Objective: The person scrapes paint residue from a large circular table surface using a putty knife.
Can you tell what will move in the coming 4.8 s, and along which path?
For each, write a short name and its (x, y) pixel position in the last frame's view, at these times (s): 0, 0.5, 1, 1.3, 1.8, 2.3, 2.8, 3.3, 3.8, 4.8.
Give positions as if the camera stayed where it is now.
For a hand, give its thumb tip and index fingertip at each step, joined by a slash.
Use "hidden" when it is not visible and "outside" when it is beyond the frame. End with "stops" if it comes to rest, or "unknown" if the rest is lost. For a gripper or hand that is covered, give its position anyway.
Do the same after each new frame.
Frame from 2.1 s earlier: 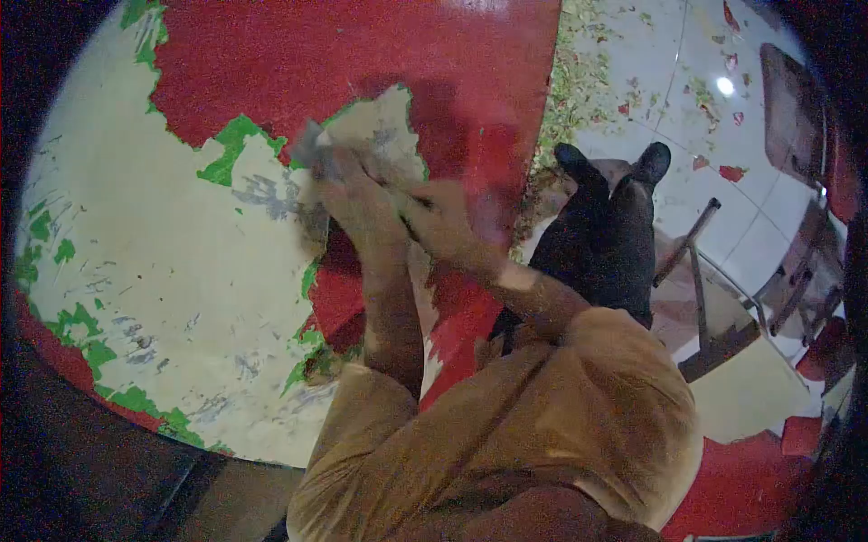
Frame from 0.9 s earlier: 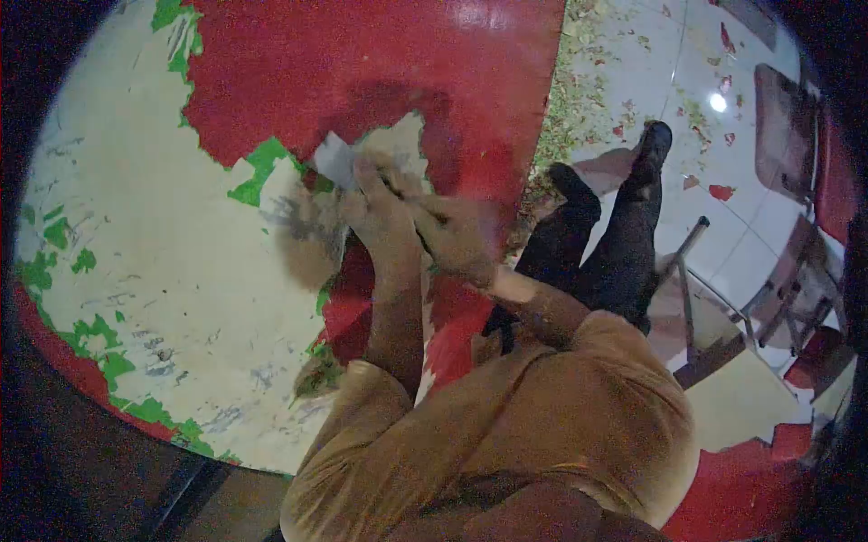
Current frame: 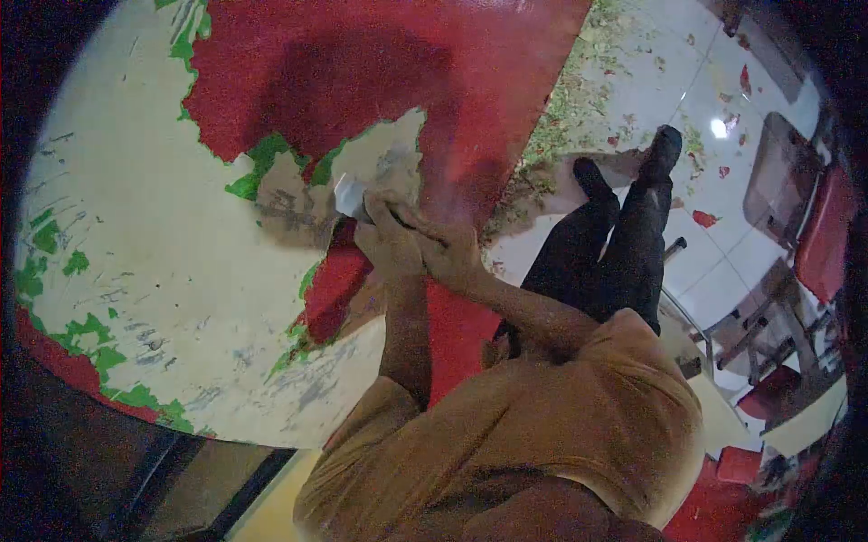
putty knife with yellow-green handle: (382, 214) (385, 225) (374, 217) (364, 202) (343, 195) (359, 194) (374, 224) (383, 210) (395, 191) outside
left hand: (366, 189)/(394, 203) (375, 200)/(403, 214) (357, 196)/(387, 207) (350, 184)/(384, 196) (328, 185)/(361, 188) (347, 181)/(372, 194) (372, 196)/(362, 197) (374, 184)/(391, 195) (380, 160)/(397, 175) (371, 150)/(359, 127)
right hand: (407, 226)/(399, 203) (421, 243)/(412, 227) (413, 235)/(402, 216) (409, 228)/(401, 213) (397, 229)/(386, 215) (395, 224)/(387, 210) (399, 236)/(384, 212) (394, 231)/(395, 191) (425, 208)/(420, 187) (680, 50)/(634, 55)

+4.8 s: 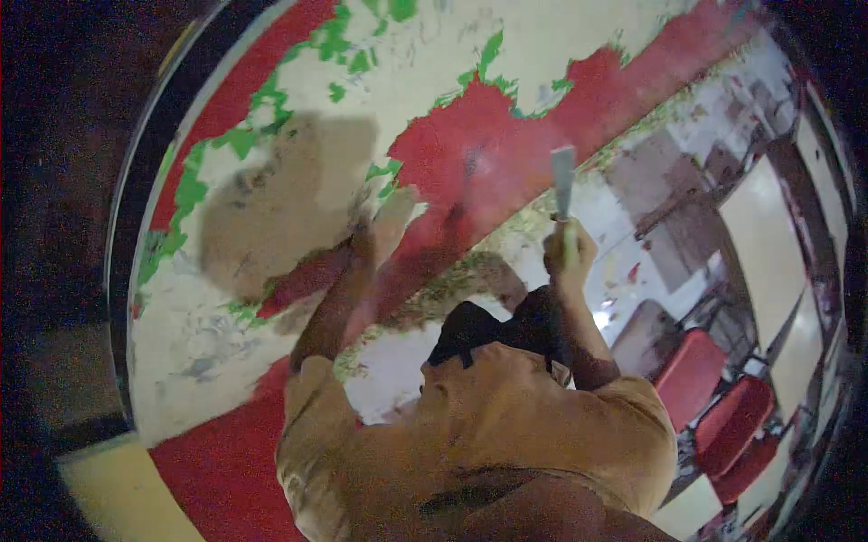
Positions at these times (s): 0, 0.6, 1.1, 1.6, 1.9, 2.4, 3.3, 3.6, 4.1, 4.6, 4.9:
putty knife with yellow-green handle: (563, 199) (367, 220) (355, 190) (342, 194) (340, 195) (309, 186) (335, 178) (346, 176) (377, 138) (382, 150) (396, 166)
left hand: (406, 208)/(403, 192) (329, 223)/(371, 183) (338, 170)/(369, 177) (328, 166)/(351, 165) (315, 163)/(341, 158) (293, 159)/(321, 160) (323, 149)/(328, 138) (342, 153)/(344, 149) (376, 142)/(373, 129) (377, 127)/(403, 148) (424, 181)/(415, 168)
right hand: (568, 222)/(553, 222) (403, 238)/(395, 209) (384, 225)/(374, 206) (366, 216)/(365, 205) (369, 226)/(370, 220) (353, 229)/(339, 207) (364, 212)/(382, 220) (370, 204)/(383, 209) (405, 199)/(395, 179) (412, 204)/(412, 194) (415, 208)/(419, 206)

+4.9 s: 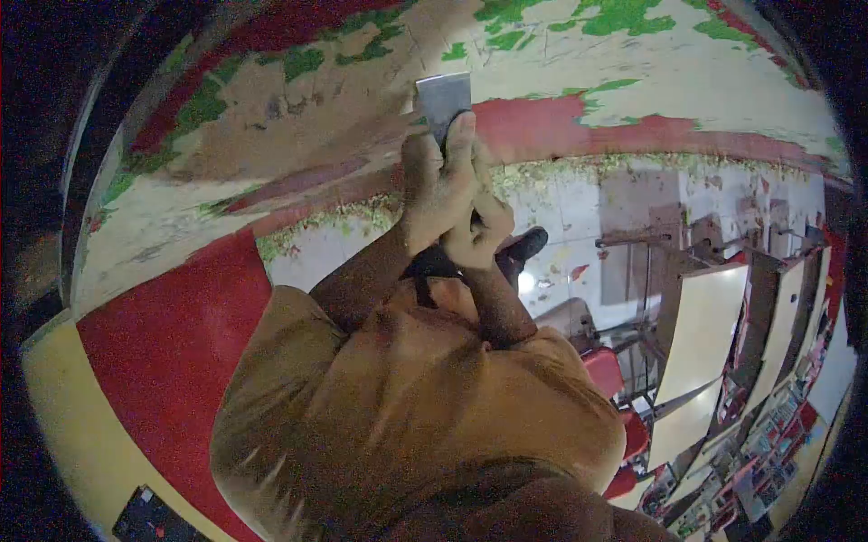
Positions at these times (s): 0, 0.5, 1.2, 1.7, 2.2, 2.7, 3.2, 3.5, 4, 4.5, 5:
putty knife with yellow-green handle: (453, 133) (494, 81) (488, 122) (482, 110) (487, 98) (513, 117) (524, 119) (513, 110) (495, 126) (478, 89) (548, 96)
left hand: (473, 161)/(467, 138) (511, 77)/(518, 97) (489, 108)/(508, 121) (480, 93)/(485, 75) (483, 64)/(513, 131) (521, 96)/(547, 142) (528, 90)/(538, 119) (522, 87)/(522, 106) (470, 81)/(485, 106) (492, 63)/(503, 83) (580, 48)/(580, 83)
right hand: (457, 195)/(459, 191) (476, 178)/(482, 171) (492, 189)/(496, 167) (490, 180)/(492, 169) (504, 172)/(505, 177) (525, 181)/(528, 183) (512, 176)/(519, 172) (515, 168)/(517, 166) (509, 144)/(514, 103) (496, 182)/(490, 138) (542, 164)/(540, 134)

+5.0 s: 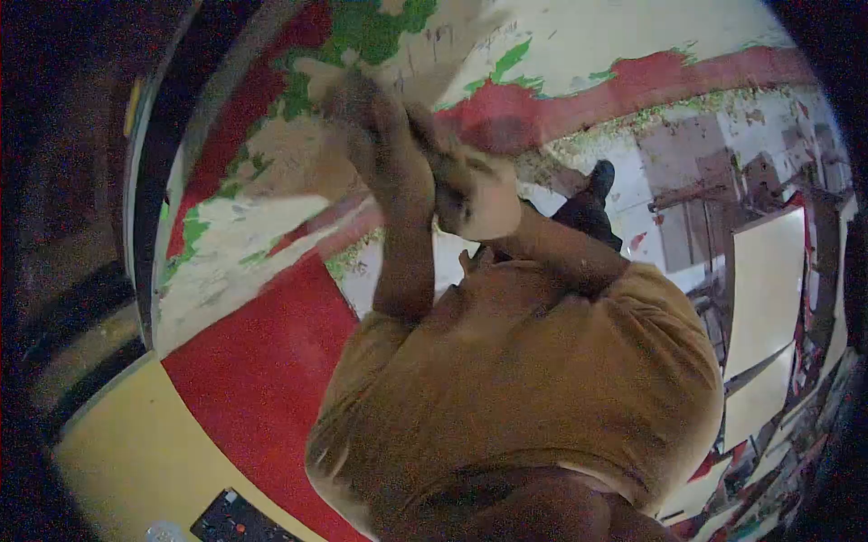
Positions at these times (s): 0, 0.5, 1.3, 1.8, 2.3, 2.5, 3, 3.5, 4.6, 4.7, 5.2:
putty knife with yellow-green handle: (393, 130) (403, 134) (410, 140) (404, 124) (463, 116) (637, 116) (698, 104) (451, 181) (445, 159) (453, 157) (458, 155)
left hand: (372, 86)/(406, 106) (400, 104)/(433, 135) (403, 118)/(432, 145) (391, 98)/(418, 116) (381, 95)/(376, 95) (465, 69)/(445, 54) (499, 131)/(492, 92) (463, 154)/(486, 157) (467, 134)/(470, 151) (471, 131)/(472, 148) (478, 123)/(483, 142)
right hand: (438, 179)/(419, 157) (446, 198)/(431, 157) (436, 199)/(430, 199) (431, 184)/(420, 174) (483, 155)/(454, 129) (630, 153)/(632, 113) (679, 146)/(699, 105) (438, 223)/(464, 184) (444, 187)/(445, 168) (449, 188)/(452, 168) (457, 186)/(465, 162)

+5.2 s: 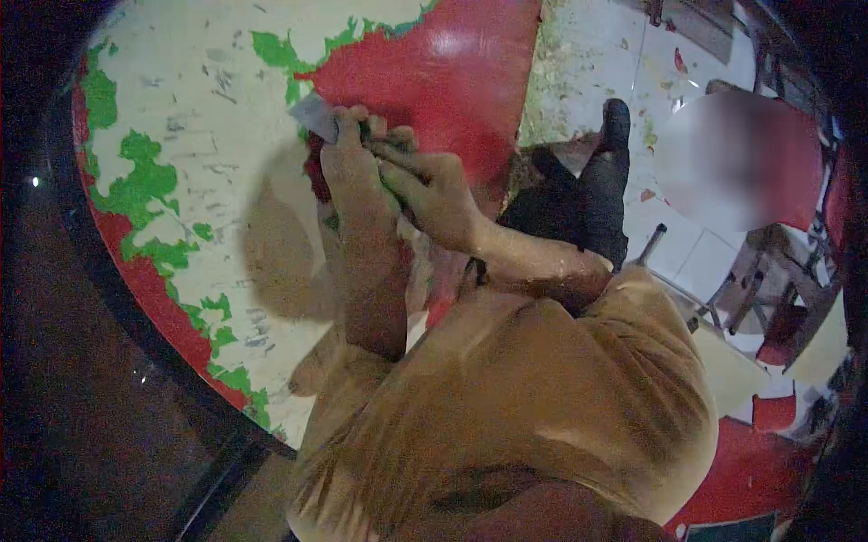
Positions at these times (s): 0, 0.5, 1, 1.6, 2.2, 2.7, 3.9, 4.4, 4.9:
putty knife with yellow-green handle: (355, 146) (352, 138) (336, 111) (344, 129) (354, 158) (355, 171) (349, 132) (333, 134) (352, 108)
left hand: (336, 108)/(363, 113) (329, 111)/(367, 107) (359, 149)/(384, 149) (335, 96)/(355, 95) (344, 130)/(363, 132) (342, 142)/(375, 147) (344, 93)/(362, 94) (306, 124)/(348, 106) (291, 137)/(342, 113)
right hand: (382, 169)/(374, 143) (380, 164)/(366, 141) (372, 159)/(360, 138) (374, 164)/(358, 140) (377, 187)/(362, 166) (373, 195)/(360, 176) (364, 167)/(363, 170) (335, 137)/(340, 130) (380, 116)/(357, 120)

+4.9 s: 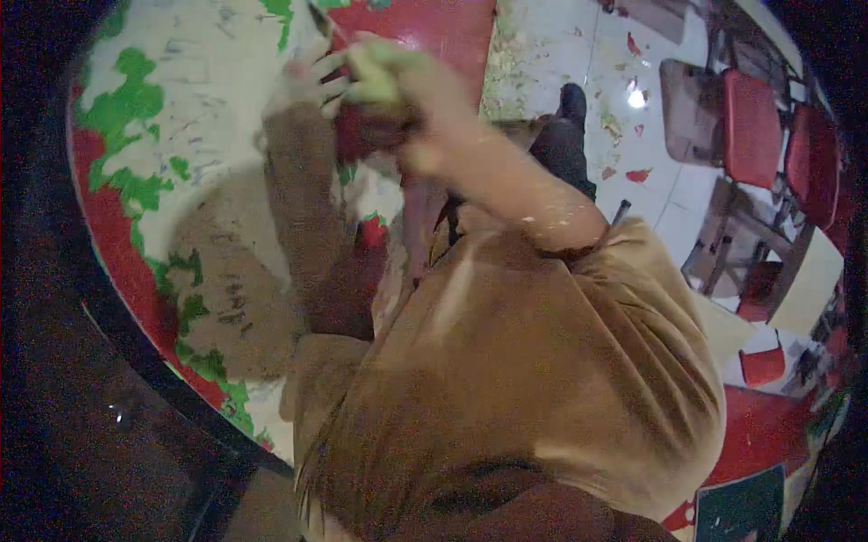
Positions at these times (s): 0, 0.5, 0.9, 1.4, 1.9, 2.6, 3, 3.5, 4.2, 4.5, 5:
putty knife with yellow-green handle: (347, 46) outside outside outside outside outside (308, 2) (306, 17) (301, 49) (295, 26) outside
left hand: (289, 63)/(337, 50) (334, 8)/outside (310, 24)/outside (314, 12)/outside (311, 13)/outside (346, 53)/(350, 48) (316, 51)/(325, 56) (350, 26)/(353, 44) (361, 30)/(376, 33) (367, 30)/(379, 32) (373, 6)/(349, 34)
right hand: (375, 53)/(351, 59) (468, 6)/outside outside outside outside outside outside outside (300, 26)/(288, 66) outside/(295, 1) outside

